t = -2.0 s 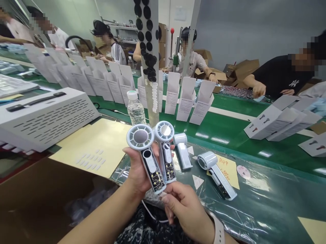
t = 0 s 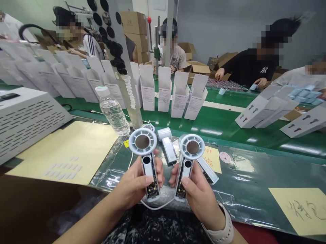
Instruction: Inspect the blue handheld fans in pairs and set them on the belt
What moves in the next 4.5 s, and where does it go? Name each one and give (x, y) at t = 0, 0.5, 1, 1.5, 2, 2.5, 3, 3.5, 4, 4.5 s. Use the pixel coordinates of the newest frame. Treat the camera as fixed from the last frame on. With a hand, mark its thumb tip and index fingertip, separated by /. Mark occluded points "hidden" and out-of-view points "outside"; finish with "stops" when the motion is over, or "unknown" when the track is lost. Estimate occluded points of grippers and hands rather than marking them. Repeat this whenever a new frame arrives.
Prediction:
light blue handheld fan: (147, 163) (155, 168) (149, 163) (150, 165) (151, 166) (157, 173) (154, 178) (157, 174) (162, 174) (162, 174)
light blue handheld fan: (187, 165) (183, 167) (182, 171) (181, 170) (183, 170) (182, 176) (186, 180) (189, 178) (188, 176) (186, 177)
left hand: (154, 177)/(159, 155) (162, 183)/(164, 172) (156, 169)/(159, 158) (158, 173)/(161, 167) (160, 170)/(159, 165) (150, 171)/(156, 163) (154, 176)/(161, 178) (157, 170)/(163, 167) (157, 183)/(161, 158) (161, 173)/(161, 162)
right hand: (182, 176)/(179, 164) (179, 175)/(176, 164) (179, 172)/(176, 171) (180, 174)/(174, 166) (180, 171)/(176, 164) (189, 166)/(175, 165) (190, 166)/(180, 177) (197, 165)/(184, 170) (194, 163)/(187, 154) (189, 163)/(182, 160)

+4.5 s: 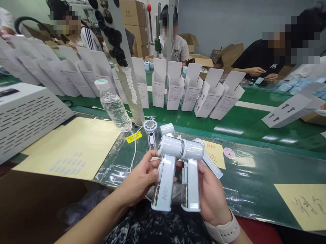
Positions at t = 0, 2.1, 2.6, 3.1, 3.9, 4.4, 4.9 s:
light blue handheld fan: (167, 169) hidden (163, 170) (167, 174) (169, 173) (164, 164) (171, 163)
light blue handheld fan: (191, 172) hidden (206, 186) (193, 185) (183, 181) (211, 164) (287, 172)
right hand: (193, 158)/(186, 156) (308, 182)/(290, 164) (204, 160)/(189, 170) (198, 164)/(186, 165) (188, 165)/(185, 154) (212, 161)/(216, 143) (238, 166)/(241, 153)

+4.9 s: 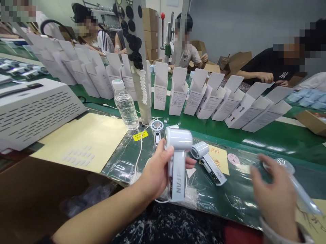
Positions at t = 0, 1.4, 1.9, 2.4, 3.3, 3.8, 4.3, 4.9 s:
light blue handheld fan: (178, 161) (221, 149) (231, 170) (174, 167) (196, 166) (206, 168) (223, 167) (238, 149)
left hand: (176, 145)/(180, 142) (93, 146)/(92, 152) (92, 146)/(92, 152) (91, 146)/(91, 152) (92, 146)/(92, 152) stops
right hand: (243, 171)/(246, 159) (210, 193)/(196, 158) (192, 186)/(187, 163) (173, 182)/(175, 167) (195, 173)/(186, 160) (204, 179)/(190, 165) (221, 187)/(201, 164) (236, 160)/(238, 154)

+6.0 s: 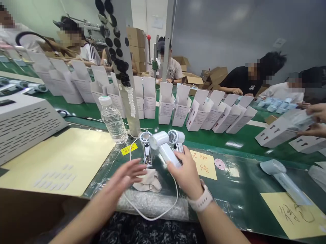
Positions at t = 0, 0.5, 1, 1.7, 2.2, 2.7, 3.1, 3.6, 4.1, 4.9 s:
light blue handheld fan: (176, 141) (145, 177) (138, 173) (128, 167) (126, 169) (119, 177) (119, 179) (113, 199) (130, 201) (140, 200)
light blue handheld fan: (165, 148) (164, 168) (161, 179) (144, 156) (142, 158) (140, 164) (139, 165) (128, 181) (144, 194) (147, 156)
white charging cable: (147, 218) (147, 218) (147, 218) (140, 233) (142, 232) (137, 231) (143, 236) (157, 210) stops
white wiping cloth: (150, 182) hidden hidden hidden hidden hidden hidden (156, 180) (162, 182) hidden
left hand: (128, 169)/(137, 163) (137, 173)/(153, 176) unknown
right hand: (165, 164)/(168, 155) (168, 180)/(166, 165) (165, 172)/(151, 191) (145, 213)/(149, 217) (147, 203)/(152, 216) (150, 198)/(154, 214) (155, 199)/(156, 213) (158, 171)/(153, 174) (152, 180)/(152, 159) (143, 195)/(142, 167)

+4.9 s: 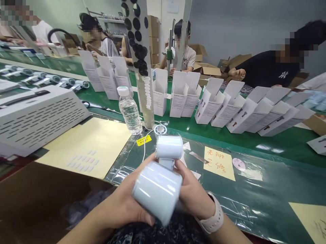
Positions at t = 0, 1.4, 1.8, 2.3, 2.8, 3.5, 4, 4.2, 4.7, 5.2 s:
light blue handheld fan: (157, 191) (159, 166) (161, 168) (162, 169) (166, 174) (164, 179) (168, 177) (171, 179) (174, 179) (173, 174)
light blue handheld fan: (169, 150) (192, 176) (191, 176) (191, 176) (190, 181) (197, 187) (199, 183) (199, 184) (200, 184) (197, 181)
left hand: (152, 216)/(153, 182) (167, 171)/(168, 164) (170, 176)/(169, 173) (173, 176)/(171, 175) (164, 168)/(164, 162) (163, 176)/(174, 181) (167, 172)/(175, 168) (170, 177)/(175, 165) (172, 180)/(176, 165) (173, 182)/(177, 164)
right hand: (161, 188)/(158, 159) (191, 180)/(182, 172) (190, 179)/(182, 173) (189, 179)/(182, 172) (198, 171)/(181, 170) (202, 170)/(187, 182) (210, 170)/(197, 168) (208, 168)/(197, 162) (204, 168)/(193, 167) (201, 180)/(195, 167)

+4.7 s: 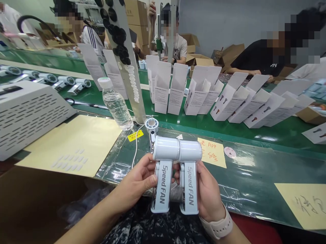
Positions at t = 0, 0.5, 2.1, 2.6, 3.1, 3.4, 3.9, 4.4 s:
light blue handheld fan: (164, 172) (163, 167) hidden hidden (110, 143) (167, 172) (260, 146) (309, 168)
light blue handheld fan: (190, 174) (187, 172) hidden hidden (266, 154) (183, 171) (269, 150) outside
right hand: (193, 159)/(183, 158) (191, 171)/(186, 158) unknown

